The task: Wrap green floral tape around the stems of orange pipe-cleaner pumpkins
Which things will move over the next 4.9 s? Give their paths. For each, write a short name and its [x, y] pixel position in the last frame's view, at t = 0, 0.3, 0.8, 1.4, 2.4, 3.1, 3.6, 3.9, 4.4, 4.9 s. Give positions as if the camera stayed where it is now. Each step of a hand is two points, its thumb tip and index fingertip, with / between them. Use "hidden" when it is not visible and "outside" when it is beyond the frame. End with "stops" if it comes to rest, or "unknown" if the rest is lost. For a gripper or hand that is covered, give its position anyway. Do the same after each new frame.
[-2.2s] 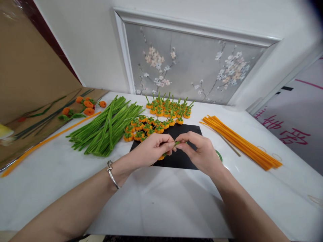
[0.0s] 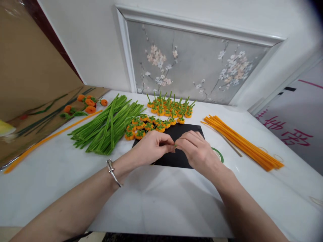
orange pipe-cleaner pumpkin with green stem: [162, 157] [161, 158] [164, 159] [161, 160] [159, 165] [159, 159] [162, 161] [160, 160] [163, 161] [166, 159]
left hand: [175, 148]/[175, 153] [178, 149]/[175, 161] [179, 151]/[177, 148] [178, 148]/[177, 143] [178, 152]/[175, 144] [176, 148]/[174, 145] [181, 153]/[177, 144] [182, 148]/[176, 145] [179, 146]/[175, 148] [177, 141]/[173, 143]
right hand: [180, 145]/[176, 148] [182, 144]/[176, 150] [182, 145]/[176, 148] [181, 145]/[176, 149] [180, 146]/[178, 152] [181, 146]/[178, 147] [180, 146]/[179, 149] [183, 144]/[179, 150] [181, 142]/[179, 142] [197, 140]/[197, 137]

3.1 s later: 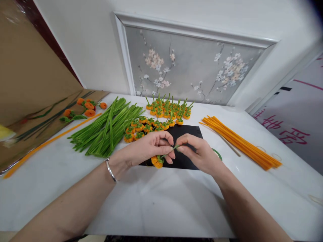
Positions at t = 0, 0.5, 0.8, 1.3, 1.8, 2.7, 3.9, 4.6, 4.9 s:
orange pipe-cleaner pumpkin with green stem: [158, 161] [161, 162] [159, 162] [162, 163] [165, 161] [172, 151] [174, 152] [170, 163] [170, 167]
roll of green floral tape: [217, 156] [217, 155] [219, 155] [219, 155] [210, 160] [211, 157] [206, 163] stops
small metal thread snips: hidden hidden hidden hidden [191, 140] [175, 141] [192, 131] [176, 136] [176, 136]
left hand: [175, 149]/[172, 146] [180, 154]/[176, 145] [180, 150]/[175, 147] [178, 147]/[173, 149] [176, 142]/[171, 145] [171, 137]/[168, 138] [174, 140]/[172, 140] [177, 146]/[173, 135] [179, 150]/[174, 137]
right hand: [179, 147]/[177, 149] [179, 147]/[177, 150] [181, 146]/[177, 151] [180, 143]/[178, 143] [196, 141]/[196, 138] [180, 138]/[177, 150] [195, 133]/[194, 134] [183, 138]/[178, 135] [176, 147]/[173, 148]

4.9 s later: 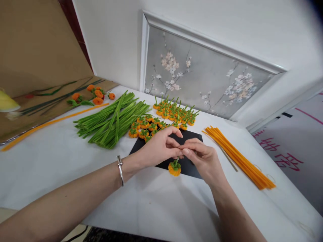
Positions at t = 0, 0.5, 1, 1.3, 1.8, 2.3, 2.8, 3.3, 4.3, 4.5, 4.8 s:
orange pipe-cleaner pumpkin with green stem: [175, 168] [172, 169] [174, 173] [174, 170] [171, 173] [171, 173] [170, 175] [168, 172] [178, 159] [182, 140] [176, 126]
left hand: [186, 153]/[182, 140] [186, 159]/[185, 145] [190, 159]/[189, 146] [189, 164]/[188, 148] [187, 163]/[192, 146] [187, 161]/[192, 143] [187, 161]/[189, 146] [187, 157]/[189, 143] [185, 151]/[186, 152] [184, 151]/[183, 140] [182, 167]/[190, 161]
right hand: [183, 150]/[179, 150] [184, 149]/[185, 155] [189, 150]/[190, 157] [187, 151]/[189, 157] [192, 149]/[186, 148] [188, 152]/[186, 155] [185, 155]/[182, 158] [193, 147]/[183, 141] [189, 144]/[188, 148] [196, 130]/[194, 133] [187, 115]/[187, 117]

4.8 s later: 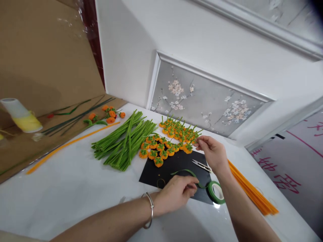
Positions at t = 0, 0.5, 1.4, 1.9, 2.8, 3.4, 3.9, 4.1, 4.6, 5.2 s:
orange pipe-cleaner pumpkin with green stem: [188, 148] [166, 128] [169, 123] hidden hidden hidden hidden hidden hidden hidden
orange pipe-cleaner pumpkin with green stem: [181, 146] [181, 146] [181, 146] [181, 146] [181, 146] [181, 146] [181, 146] [184, 139] [188, 166] [184, 174]
roll of green floral tape: [216, 192] [216, 192] [216, 192] [216, 192] [221, 187] [225, 186] [223, 185] [223, 185] [228, 188] [207, 178]
left hand: [195, 190]/[201, 183] [191, 199]/[197, 200] [190, 195]/[198, 196] [194, 192]/[201, 195] [191, 163]/[190, 163] [195, 155]/[194, 154] [192, 140]/[191, 138] [192, 140]/[192, 136] [200, 157]/[201, 158] [196, 161]/[195, 161]
right hand: [198, 140]/[197, 140] [171, 123]/[169, 124] [170, 127]/[167, 118] [193, 161]/[188, 159] [215, 153]/[213, 156] [213, 153]/[211, 150] [212, 153]/[211, 147] [210, 154]/[208, 151] [207, 159]/[204, 159] [212, 160]/[210, 160]

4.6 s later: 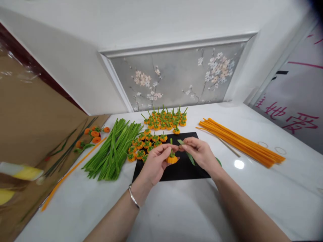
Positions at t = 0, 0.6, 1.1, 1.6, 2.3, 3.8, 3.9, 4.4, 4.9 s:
orange pipe-cleaner pumpkin with green stem: [172, 158] [171, 165] [157, 161] [162, 162] [166, 165] [173, 161] stops
roll of green floral tape: [218, 162] [194, 160] [210, 161] [210, 163] [208, 164] [211, 164] stops
left hand: [172, 148]/[175, 148] [172, 153]/[173, 152] [161, 146]/[160, 144] [157, 145]/[164, 150] [166, 153]/[167, 157] [172, 161]/[174, 158] [172, 161]/[174, 158] [169, 159]/[171, 158] [169, 159]/[171, 159]
right hand: [183, 146]/[181, 146] [183, 147]/[183, 147] [164, 162]/[159, 162] [177, 153]/[170, 153] [173, 161]/[166, 155] [175, 156]/[175, 159] [176, 156]/[176, 159] [174, 158]/[174, 162] [174, 158]/[172, 161]

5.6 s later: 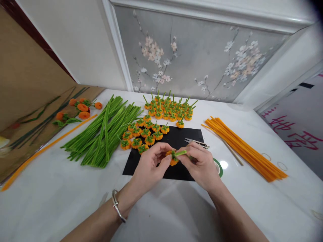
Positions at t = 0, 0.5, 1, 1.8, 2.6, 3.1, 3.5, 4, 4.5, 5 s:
left hand: [173, 156]/[174, 152] [172, 156]/[175, 154] [176, 159]/[177, 156] [172, 154]/[172, 154] [173, 154]/[170, 155] [177, 156]/[173, 155] [177, 158]/[172, 156] [175, 156]/[170, 157] [176, 157]/[167, 159] [171, 153]/[172, 157]
right hand: [180, 154]/[176, 158] [180, 153]/[183, 157] [182, 153]/[182, 155] [181, 155]/[182, 160] [178, 154]/[179, 161] [179, 155]/[174, 158] [178, 156]/[174, 155] [178, 157]/[174, 148] [181, 151]/[175, 143] [179, 153]/[172, 154]

